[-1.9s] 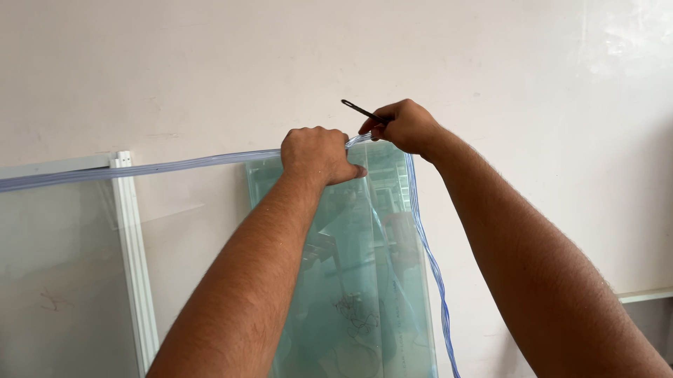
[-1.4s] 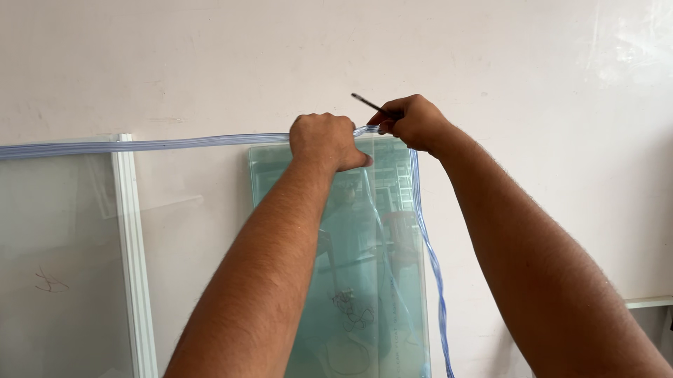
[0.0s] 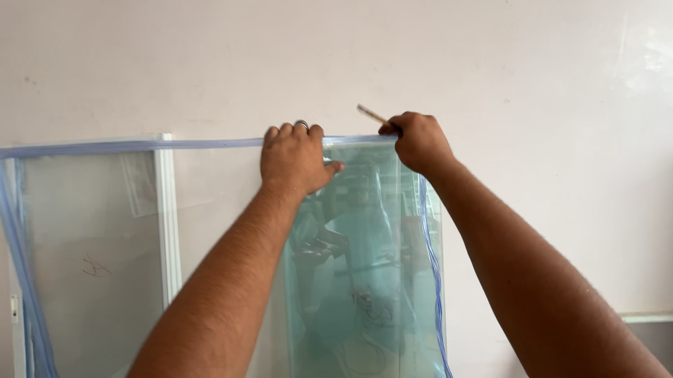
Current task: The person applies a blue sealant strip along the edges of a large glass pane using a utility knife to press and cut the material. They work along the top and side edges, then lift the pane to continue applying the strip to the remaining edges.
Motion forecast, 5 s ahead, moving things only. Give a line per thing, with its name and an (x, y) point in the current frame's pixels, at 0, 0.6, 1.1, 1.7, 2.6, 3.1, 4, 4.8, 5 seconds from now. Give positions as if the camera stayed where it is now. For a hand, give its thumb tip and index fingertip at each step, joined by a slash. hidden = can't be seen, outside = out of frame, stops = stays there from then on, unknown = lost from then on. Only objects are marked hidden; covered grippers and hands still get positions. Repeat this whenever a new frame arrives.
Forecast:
yellow and black utility knife: (383, 121) (350, 120) (334, 121) (321, 124) (287, 125) (295, 124) (296, 123) (246, 115) (238, 123)
large clear glass pane: (210, 260) (220, 263) (231, 266) (242, 261) (268, 245) (276, 245) (279, 253) (273, 247) (276, 244)
blue sealant strip: (352, 140) (326, 134) (321, 136) (304, 135) (251, 136) (246, 137) (253, 136) (234, 133) (213, 135)
left hand: (343, 170)/(311, 140) (318, 172)/(291, 130) (316, 174)/(296, 126) (298, 177)/(272, 127) (239, 164)/(203, 128) (204, 175)/(184, 130) (217, 181)/(192, 133) (224, 178)/(210, 129) (197, 162)/(161, 125)
right hand: (403, 133)/(385, 132) (364, 132)/(349, 130) (356, 132)/(341, 132) (344, 133)/(326, 131) (312, 136)/(294, 131) (313, 134)/(296, 131) (313, 135)/(299, 130) (278, 131)/(251, 123) (265, 134)/(239, 132)

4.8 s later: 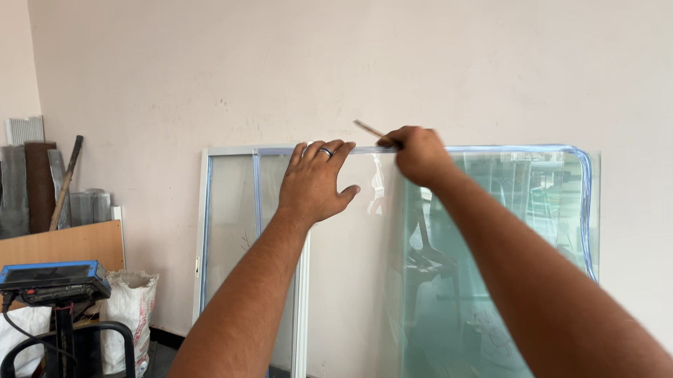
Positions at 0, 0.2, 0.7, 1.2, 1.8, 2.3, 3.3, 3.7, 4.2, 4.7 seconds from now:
yellow and black utility knife: (380, 134) (371, 141) (373, 141) (471, 141) (568, 144) (588, 141) (551, 148) (552, 148) (550, 147) (540, 148)
large clear glass pane: (391, 262) (395, 259) (399, 257) (381, 265) (367, 265) (344, 245) (351, 246) stops
blue sealant strip: (368, 150) (350, 152) (347, 152) (384, 154) (471, 156) (547, 159) stops
left hand: (355, 191)/(348, 146) (335, 174)/(310, 141) (328, 182)/(309, 148) (313, 188)/(293, 149) (409, 181)/(392, 153) (531, 157)/(519, 158) (529, 158)/(521, 155) (532, 159)/(525, 154) (524, 158)/(522, 154) (536, 155)/(524, 153)
right hand: (408, 150)/(383, 142) (395, 152)/(371, 149) (399, 153)/(378, 148) (496, 157)/(465, 148) (591, 163)/(553, 152) (571, 160)/(554, 157) (574, 155)/(582, 174) (581, 154)/(596, 166) (580, 154)/(593, 164) (569, 156)/(585, 160)

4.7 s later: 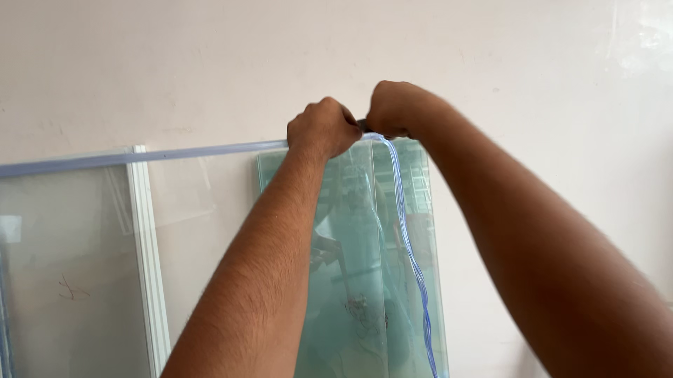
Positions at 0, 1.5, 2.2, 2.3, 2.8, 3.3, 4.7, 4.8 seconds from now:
yellow and black utility knife: (365, 125) (369, 114) (372, 124) (374, 125) (372, 124) (380, 129) (368, 118) (366, 117)
blue sealant strip: (373, 138) (369, 134) (397, 196) (398, 202) (396, 205) (399, 200) (395, 142) (394, 140)
left hand: (362, 133)/(353, 132) (356, 135)/(351, 135) (358, 132)/(350, 129) (359, 131)/(350, 126) (361, 130)/(353, 131) (364, 128)/(355, 127) (373, 126)/(355, 128) (376, 125)/(353, 129)
right hand: (388, 130)/(399, 134) (382, 125)/(377, 129) (382, 136)/(382, 138) (383, 137)/(385, 142) (379, 139)/(380, 145) (393, 145)/(390, 146) (379, 122)/(394, 131) (375, 123)/(387, 132)

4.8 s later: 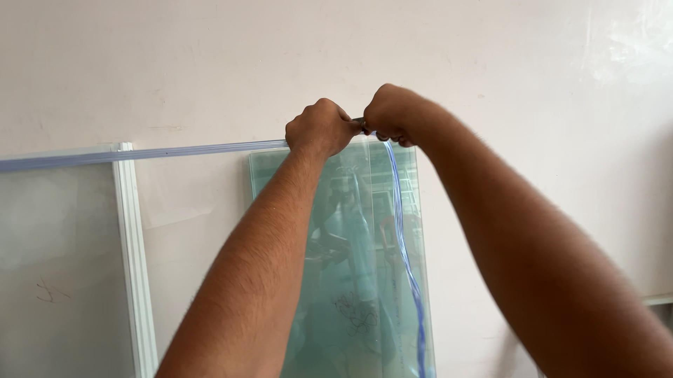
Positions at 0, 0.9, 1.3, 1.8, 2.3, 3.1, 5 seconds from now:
yellow and black utility knife: (361, 124) (363, 127) (374, 140) (381, 132) (385, 112) (382, 147) hidden
large clear glass pane: (184, 262) (187, 262) (190, 262) (187, 263) (190, 264) (196, 265) (231, 360)
blue sealant strip: (387, 146) (377, 143) (368, 143) (364, 139) (366, 130) (366, 156) outside
left hand: (371, 132)/(348, 135) (368, 133)/(347, 137) (342, 139)/(348, 135) (334, 159)/(342, 133) (333, 165)/(346, 134) (361, 169)/(344, 139) unknown
right hand: (370, 129)/(382, 138) (372, 131)/(377, 139) (384, 154)/(383, 150) (366, 154)/(372, 159) (382, 133)/(382, 132) (377, 165)/(372, 172) (373, 249)/(370, 248)

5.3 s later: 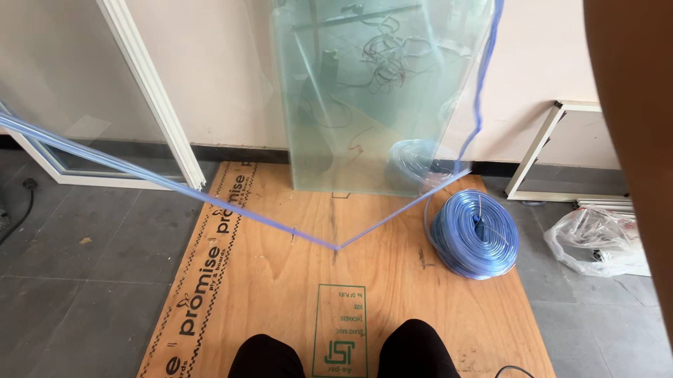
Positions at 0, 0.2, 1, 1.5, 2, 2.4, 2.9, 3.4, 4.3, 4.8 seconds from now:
yellow and black utility knife: hidden hidden outside outside outside outside (25, 178) (11, 187) (39, 186) (45, 192)
large clear glass pane: (227, 108) (217, 125) (172, 194) (212, 263) (163, 290) (158, 285) (160, 275) (176, 276) (180, 273) (186, 263)
blue sealant strip: (255, 238) (246, 217) (205, 128) (128, 255) (93, 285) (159, 242) outside outside outside (15, 239)

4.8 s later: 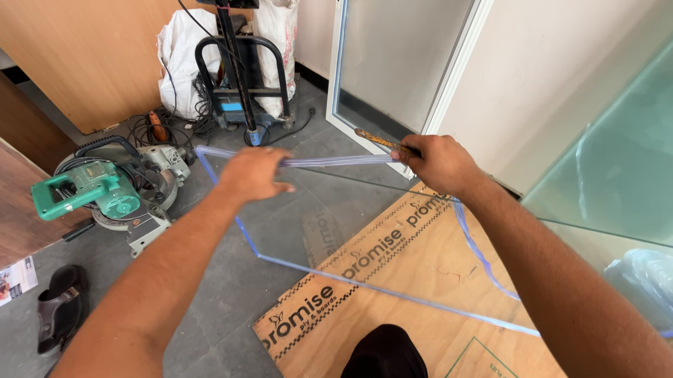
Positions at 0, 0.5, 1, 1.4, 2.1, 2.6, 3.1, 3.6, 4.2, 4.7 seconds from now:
yellow and black utility knife: (389, 144) (415, 158) (456, 159) (503, 177) (543, 189) (561, 184) (577, 192) (618, 197) (618, 217) (659, 209)
large clear glass pane: (410, 247) (413, 246) (432, 253) (439, 256) (446, 248) (436, 251) (444, 254) (439, 250) (436, 259) (440, 254)
blue sealant strip: (342, 161) (362, 171) (398, 174) (430, 182) (455, 186) (467, 188) (477, 192) (506, 200) (528, 212) (542, 208)
left hand: (291, 192)/(287, 156) (309, 191)/(308, 162) (350, 201)/(344, 167) (359, 207)/(355, 176) (379, 203)/(378, 174) (398, 210)/(399, 182) (413, 212)/(420, 176) (442, 217)/(443, 187) (477, 231)/(478, 199) (476, 226)/(478, 202)
right hand: (391, 155)/(406, 162) (419, 171)/(423, 176) (465, 167)/(466, 167) (518, 188)/(512, 190) (537, 198)/(530, 205) (590, 193)/(587, 189) (611, 198)/(603, 188) (643, 208)/(641, 199) (649, 224)/(650, 216) outside

